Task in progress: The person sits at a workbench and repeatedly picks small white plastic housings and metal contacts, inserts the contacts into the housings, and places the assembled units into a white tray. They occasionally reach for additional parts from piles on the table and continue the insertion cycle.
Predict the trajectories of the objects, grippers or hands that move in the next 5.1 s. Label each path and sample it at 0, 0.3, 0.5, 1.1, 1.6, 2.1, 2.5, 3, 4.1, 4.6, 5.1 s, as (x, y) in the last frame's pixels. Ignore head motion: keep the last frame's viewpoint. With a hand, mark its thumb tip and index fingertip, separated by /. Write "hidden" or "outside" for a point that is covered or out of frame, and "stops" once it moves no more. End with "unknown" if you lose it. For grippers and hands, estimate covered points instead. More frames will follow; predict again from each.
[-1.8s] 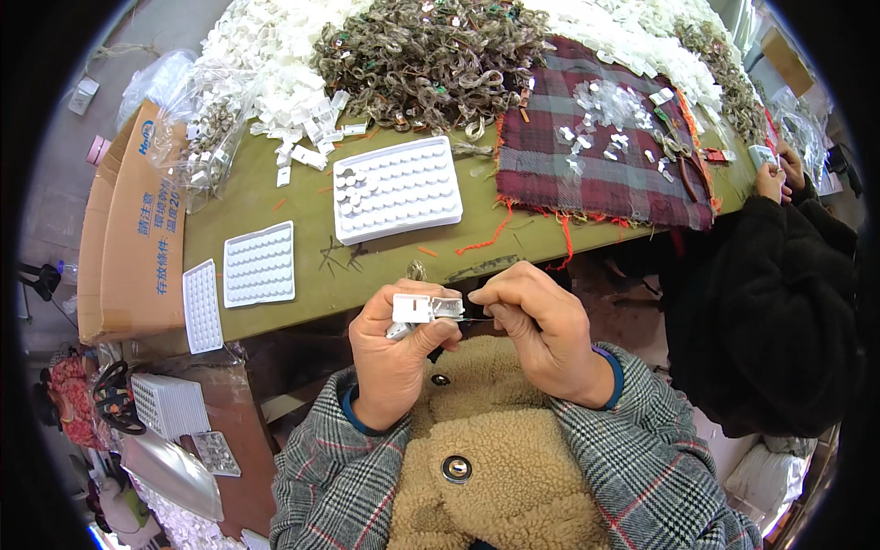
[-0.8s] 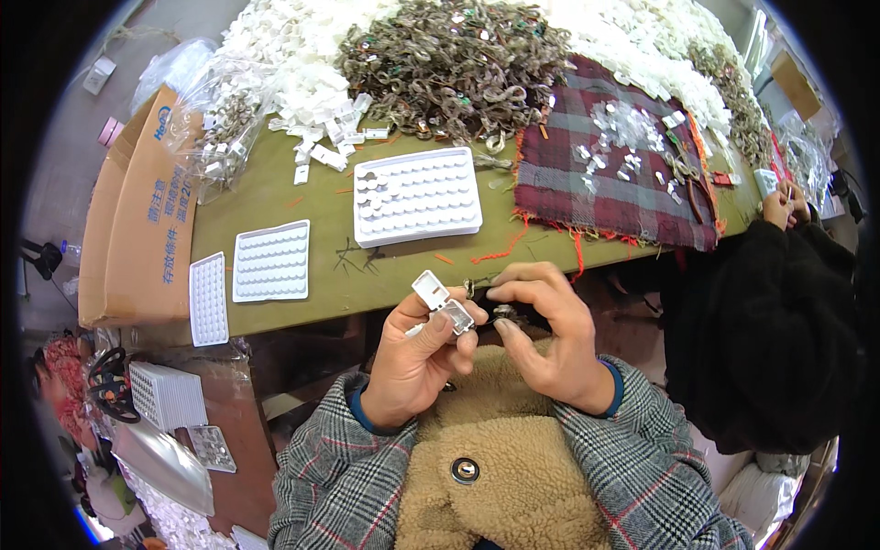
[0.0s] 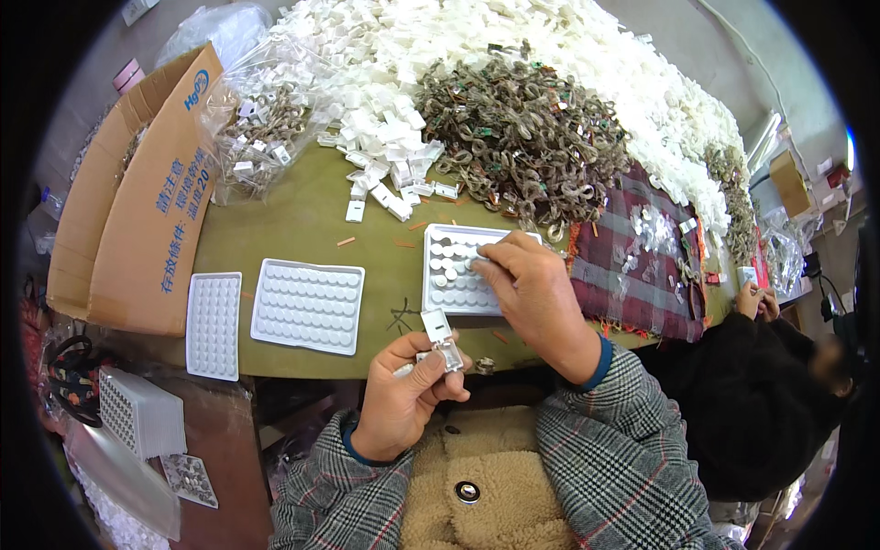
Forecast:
white plastic hinged housing: (443, 341) (447, 342) (446, 341) (447, 341) (482, 364) (438, 355) (435, 351) (471, 358) (514, 397) (519, 398) (537, 395)
coiled wire light string: (484, 366) (485, 368) (485, 362) (485, 363) (509, 392) (483, 378) (483, 370) hidden hidden hidden (554, 405)
left hand: (433, 350)/(451, 335) (437, 352)/(457, 336) (438, 352)/(456, 334) (434, 353)/(452, 335) (467, 380)/(483, 364) (442, 366)/(453, 350) (436, 360)/(449, 344) (466, 380)/(476, 369) (509, 401)/(516, 398) (507, 384)/(522, 396) (531, 389)/(538, 379)
right hand: (484, 269)/(488, 259) (481, 261)/(482, 252) (470, 250)/(467, 238) (487, 328)/(485, 317) (515, 378)/(509, 360) (482, 295)/(473, 275) (461, 285)/(460, 268) (492, 379)/(493, 367) (514, 394)/(514, 384) (521, 414)/(537, 402) (623, 332)/(628, 329)

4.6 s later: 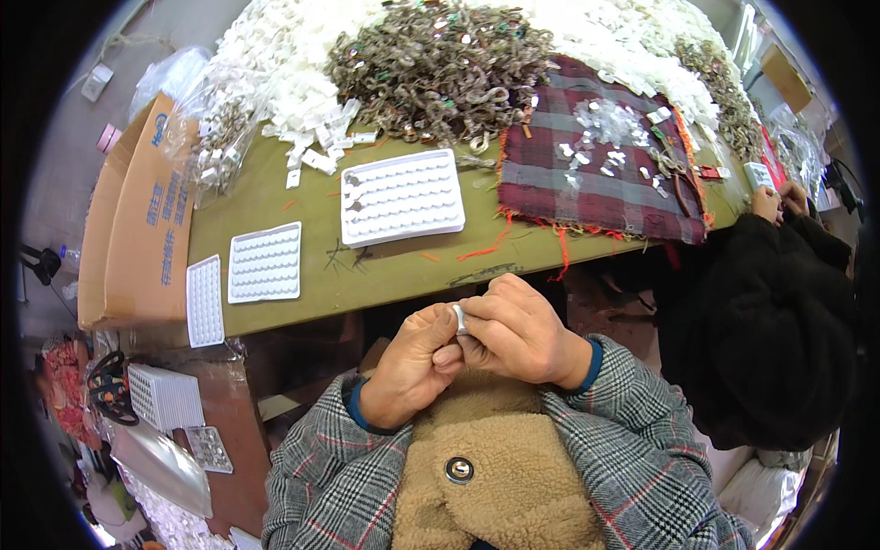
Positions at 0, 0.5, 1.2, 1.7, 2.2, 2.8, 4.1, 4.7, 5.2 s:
white plastic hinged housing: (458, 319) (486, 317) (488, 315) (482, 316) (481, 318) (466, 325) (212, 136) hidden hidden
coiled wire light string: hidden (510, 327) (502, 336) (496, 339) (501, 335) hidden hidden hidden hidden
left hand: (441, 304)/(465, 319) (474, 309)/(486, 299) (475, 308)/(493, 303) (468, 307)/(486, 304) (471, 310)/(485, 303) (448, 324)/(463, 306) (200, 109)/(216, 111) (305, 174)/(290, 174) (330, 207)/(329, 206)
right hand: (466, 338)/(474, 321) (583, 234)/(586, 229) (601, 199)/(605, 189) (600, 192)/(602, 184) (582, 205)/(584, 199) (485, 320)/(487, 310) (502, 305)/(498, 294) (498, 307)/(497, 297) (491, 304)/(485, 284)

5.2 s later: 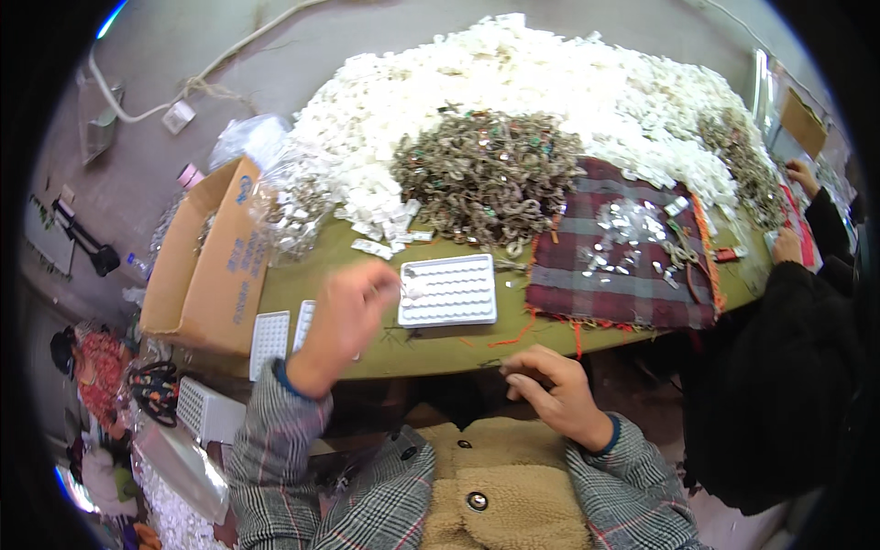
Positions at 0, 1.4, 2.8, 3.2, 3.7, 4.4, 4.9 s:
white plastic hinged housing: hidden (494, 356) (501, 382) (501, 378) (492, 366) (485, 392) (478, 367)
coiled wire light string: (510, 265) (534, 337) (545, 400) (512, 386) (503, 374) (504, 393) (517, 376)
left hand: (391, 293)/(390, 292) (487, 357)/(509, 351) (497, 393)/(511, 372) (494, 388)/(507, 368) (487, 378)/(500, 365) (497, 401)/(492, 385) (470, 377)/(490, 359)
right hand: (512, 383)/(509, 366) (548, 346)/(550, 337) (546, 388)/(542, 382) (519, 393)/(518, 386) (505, 400)/(500, 379) (514, 398)/(518, 391) (515, 388)/(516, 379)

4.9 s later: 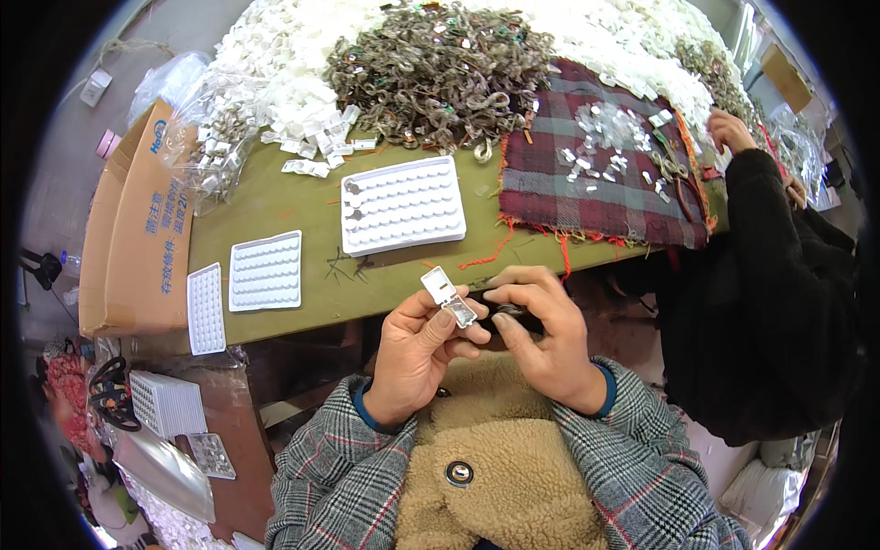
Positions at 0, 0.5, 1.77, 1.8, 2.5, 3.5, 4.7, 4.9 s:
white plastic hinged housing: (450, 297) (404, 285) (364, 273) (366, 273) (358, 282) (404, 289) (457, 328) (463, 328)
coiled wire light string: (503, 305) (443, 312) hidden hidden (392, 299) hidden hidden hidden
left hand: (442, 311)/(463, 286) (400, 302)/(414, 284) (356, 291)/(373, 268) (359, 293)/(376, 270) (359, 294)/(371, 281) (397, 315)/(416, 305) (442, 313)/(459, 320) (454, 312)/(470, 326)
right hand: (498, 320)/(499, 308) (434, 281)/(427, 274) (387, 276)/(369, 259) (387, 285)/(366, 267) (387, 222)/(372, 203) (418, 316)/(414, 304) (468, 343)/(472, 321) (473, 349)/(479, 330)

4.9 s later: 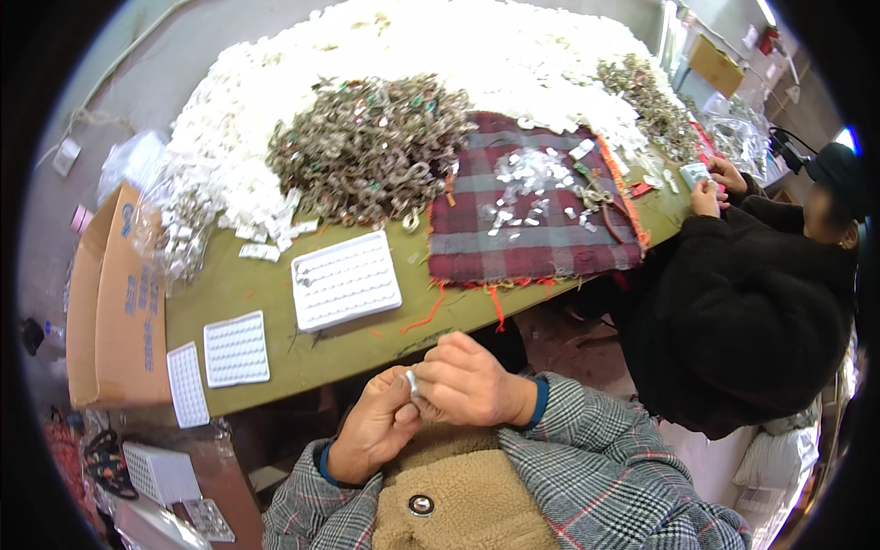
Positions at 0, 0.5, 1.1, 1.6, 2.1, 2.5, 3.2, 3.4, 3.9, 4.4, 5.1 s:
white plastic hinged housing: (411, 384) (426, 380) (412, 368) (408, 390) (377, 370) (328, 351) (303, 380) (317, 390) (396, 446) (382, 456) (363, 469)
white plastic hinged housing: (263, 252) (263, 252) (263, 252) (263, 252) (263, 252) (263, 252) (274, 242) (278, 260) (298, 255) stops
left hand: (402, 371)/(419, 380) (409, 370)/(429, 366) (393, 368)/(414, 351) (394, 388)/(409, 370) (368, 367)/(382, 354) (318, 353)/(342, 335) (293, 359)/(311, 360) (307, 372)/(325, 374) (423, 475)/(419, 454) (437, 484)/(433, 448) (392, 505)/(378, 476)
right hand: (423, 401)/(423, 384) (508, 251)/(506, 243) (455, 338)/(450, 333) (423, 387)/(419, 379) (386, 369)/(383, 360) (286, 258)/(287, 251) (284, 247)/(276, 237) (287, 259)/(274, 240) (575, 493)/(574, 493) (581, 518)/(572, 512) (578, 495)/(581, 490)

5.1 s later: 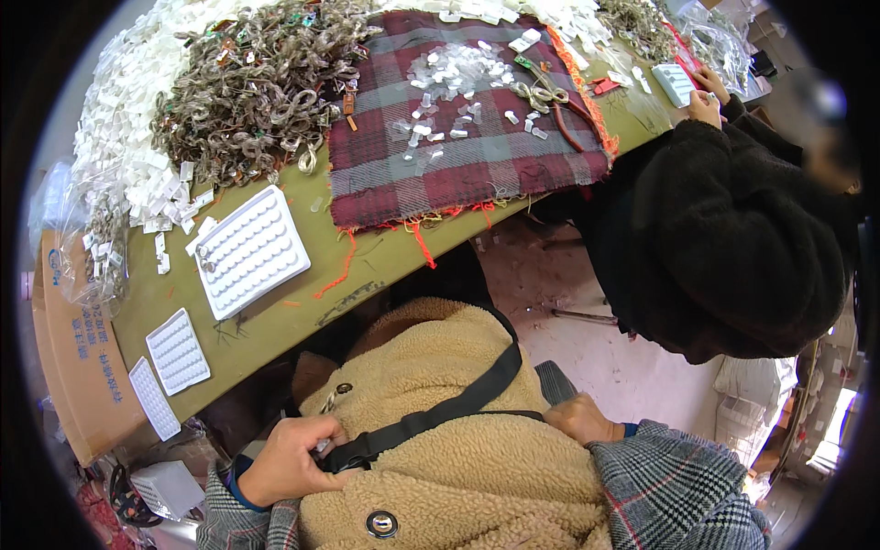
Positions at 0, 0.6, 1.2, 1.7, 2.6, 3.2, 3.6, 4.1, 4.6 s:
white plastic hinged housing: (322, 447) (295, 491) (315, 438) (314, 429) (320, 423) (294, 444) (276, 376) (234, 381) hidden
left hand: (358, 479)/(337, 451) (320, 513)/(318, 498) (327, 455)/(336, 438) (333, 453)/(338, 432) (355, 448)/(329, 424) (325, 461)/(309, 445) (238, 341)/(287, 347) (213, 357)/(235, 363) (223, 358)/(243, 379)
right hand: (552, 432)/(555, 427) (478, 406)/(485, 395) (438, 366)/(469, 355) (399, 380)/(423, 357) (522, 426)/(512, 401) (474, 405)/(463, 385) (372, 369)/(385, 365) (283, 323)/(294, 311) (221, 251)/(225, 225)

